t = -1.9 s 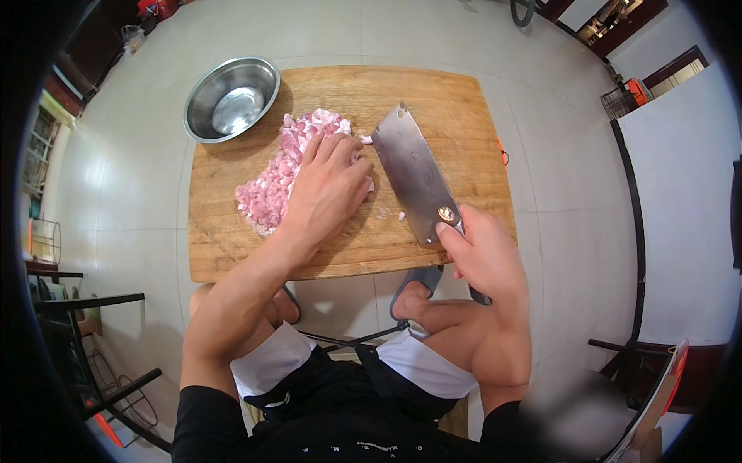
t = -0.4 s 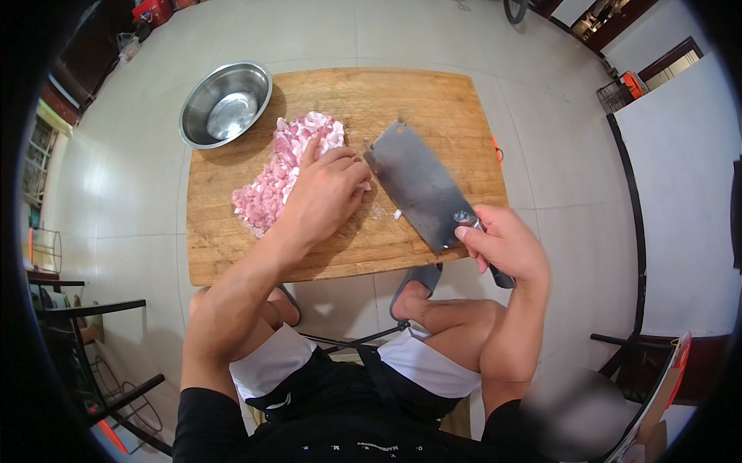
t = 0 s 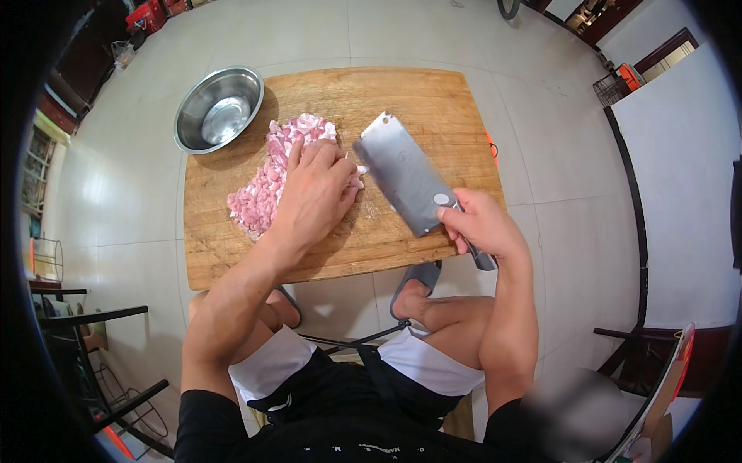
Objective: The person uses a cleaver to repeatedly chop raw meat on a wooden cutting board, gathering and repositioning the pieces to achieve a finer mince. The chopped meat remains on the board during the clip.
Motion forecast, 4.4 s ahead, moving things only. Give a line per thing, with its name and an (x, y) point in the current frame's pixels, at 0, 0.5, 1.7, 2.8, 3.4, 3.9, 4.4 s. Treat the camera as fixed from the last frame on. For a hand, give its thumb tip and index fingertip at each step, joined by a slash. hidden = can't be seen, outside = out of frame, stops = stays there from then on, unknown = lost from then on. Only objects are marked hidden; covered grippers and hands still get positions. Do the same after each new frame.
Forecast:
steel cleaver: (406, 177) (409, 155) (371, 167) (394, 183) (406, 144) (393, 180) (379, 151)
left hand: (348, 186)/(349, 174) (359, 184)/(358, 173) (355, 205)/(358, 203) (365, 210)/(372, 199) (361, 210)/(365, 201) (357, 200)/(358, 196) (371, 225)/(375, 217)
right hand: (438, 213)/(443, 222) (433, 203)/(445, 214) (396, 211)/(411, 216) (424, 231)/(439, 238) (423, 175)/(422, 185) (417, 225)/(431, 231) (398, 192)/(408, 199)

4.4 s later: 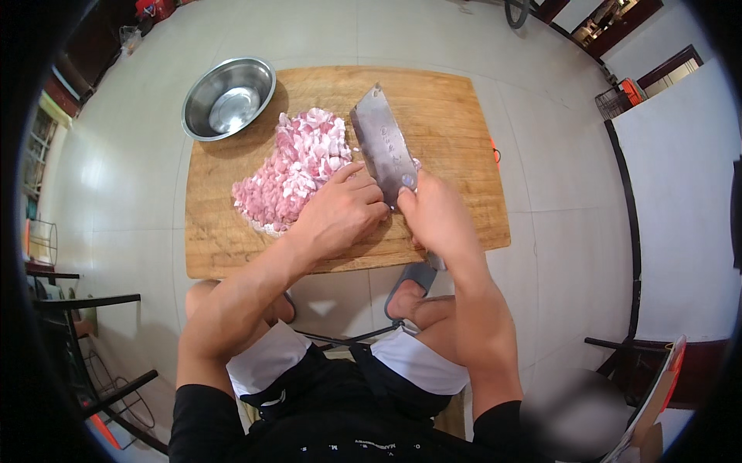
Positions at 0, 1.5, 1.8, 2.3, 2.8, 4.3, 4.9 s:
steel cleaver: (386, 150) (388, 153) (417, 150) (394, 186) (380, 164) (397, 178) (415, 160)
left hand: (373, 223)/(378, 215) (366, 216)/(368, 211) (360, 206)/(362, 201) (358, 193)/(361, 186) (361, 196)/(363, 192) (341, 198)/(336, 170) (351, 198)/(348, 144)
right hand: (402, 191)/(411, 199) (408, 189)/(409, 200) (430, 185)/(432, 200) (419, 235)/(432, 240) (398, 209)/(410, 213) (420, 229)/(428, 234) (426, 204)/(431, 212)

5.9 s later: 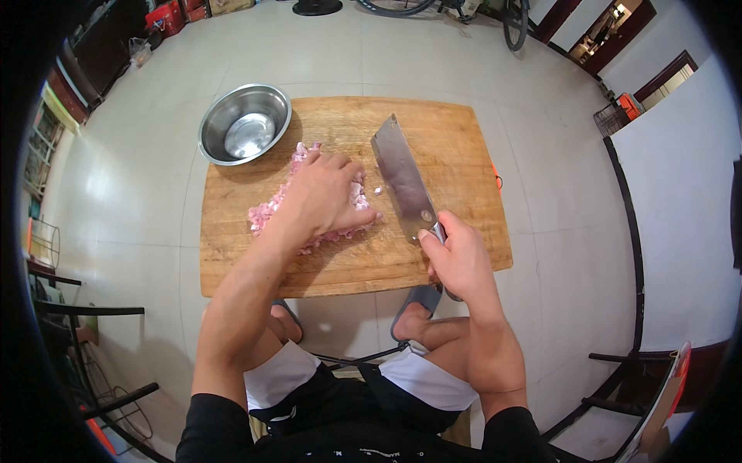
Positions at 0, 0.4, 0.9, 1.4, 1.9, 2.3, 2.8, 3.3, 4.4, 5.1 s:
steel cleaver: (406, 182) (399, 205) (385, 185) (405, 176) (399, 207) (382, 180) (401, 170) (411, 186) (402, 156) (399, 197)
left hand: (369, 217)/(357, 166) (364, 223)/(366, 192) (365, 228)/(368, 208) (367, 206)/(365, 187) (371, 211)/(370, 197) (369, 214)/(368, 205) (373, 227)/(370, 215) (379, 210)/(373, 194) (379, 224)/(378, 219) (375, 205)/(370, 195)
right hand: (421, 235)/(430, 239) (422, 257)/(434, 255) (405, 237)/(419, 242) (417, 214)/(421, 223) (420, 257)/(433, 263) (401, 231)/(415, 234) (419, 199)/(419, 211) (427, 230)/(435, 236) (410, 193)/(420, 203) (421, 245)/(434, 249)

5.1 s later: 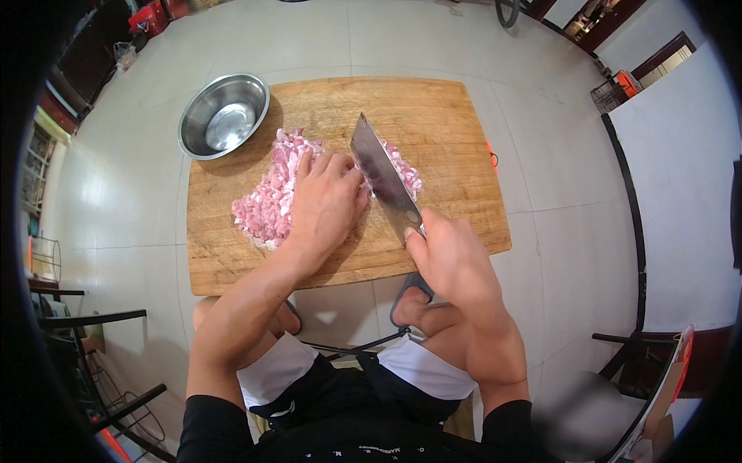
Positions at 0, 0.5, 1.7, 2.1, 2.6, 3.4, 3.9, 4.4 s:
steel cleaver: (386, 179) (391, 181) (399, 148) (388, 176) (381, 171) (383, 177) (369, 168) (378, 159)
left hand: (363, 189)/(357, 179) (364, 190)/(361, 186) (361, 206)/(363, 186) (354, 204)/(352, 181) (358, 199)/(361, 179) (352, 203)/(353, 183) (352, 206)/(356, 193) (357, 213)/(358, 197)
right hand: (412, 230)/(426, 233) (416, 232)/(430, 242) (412, 182)/(415, 194) (412, 228)/(429, 235) (407, 221)/(420, 225) (405, 228)/(421, 236) (395, 231)/(405, 227) (398, 198)/(405, 205)

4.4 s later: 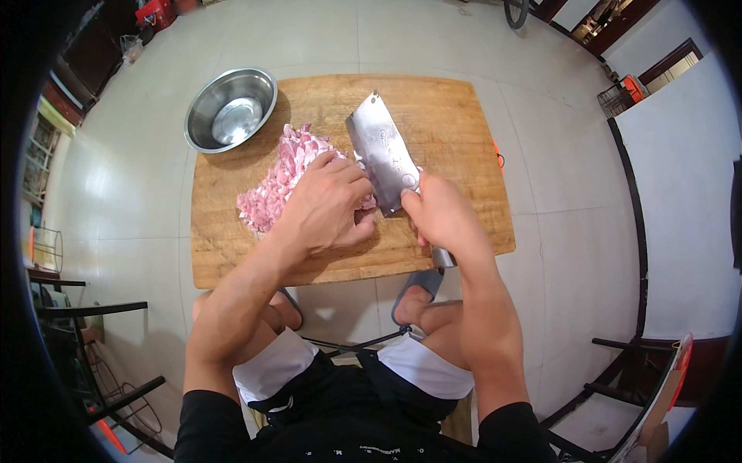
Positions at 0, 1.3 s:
steel cleaver: (384, 156) (398, 162)
left hand: (362, 210)/(363, 194) (368, 191)/(362, 183)
right hand: (403, 196)/(410, 203) (414, 210)/(428, 217)

